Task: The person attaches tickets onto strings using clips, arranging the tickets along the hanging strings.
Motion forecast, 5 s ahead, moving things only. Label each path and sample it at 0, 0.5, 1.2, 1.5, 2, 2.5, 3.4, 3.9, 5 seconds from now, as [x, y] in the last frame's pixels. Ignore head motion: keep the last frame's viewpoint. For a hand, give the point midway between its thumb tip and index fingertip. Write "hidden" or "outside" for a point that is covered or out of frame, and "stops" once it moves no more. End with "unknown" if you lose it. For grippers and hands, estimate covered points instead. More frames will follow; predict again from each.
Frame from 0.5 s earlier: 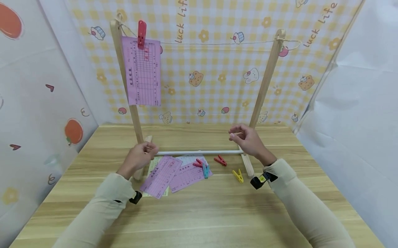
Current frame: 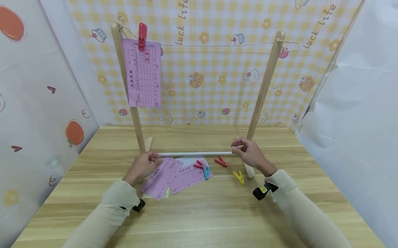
left hand: [158, 161] [160, 166] [159, 175] [158, 179] [158, 179] [157, 180] [153, 175] [150, 171] [156, 165]
right hand: [231, 148] [231, 160] [231, 170] [231, 172] stops

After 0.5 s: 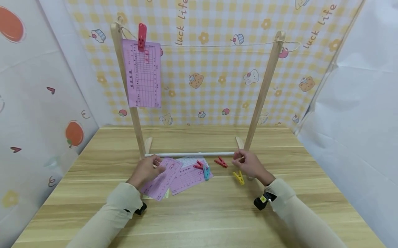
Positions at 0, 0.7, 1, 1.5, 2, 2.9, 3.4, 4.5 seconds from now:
left hand: [160, 167] [159, 175] [158, 180] [158, 180] [157, 180] [153, 176] [150, 172] [156, 165]
right hand: [231, 160] [231, 170] [231, 172] stops

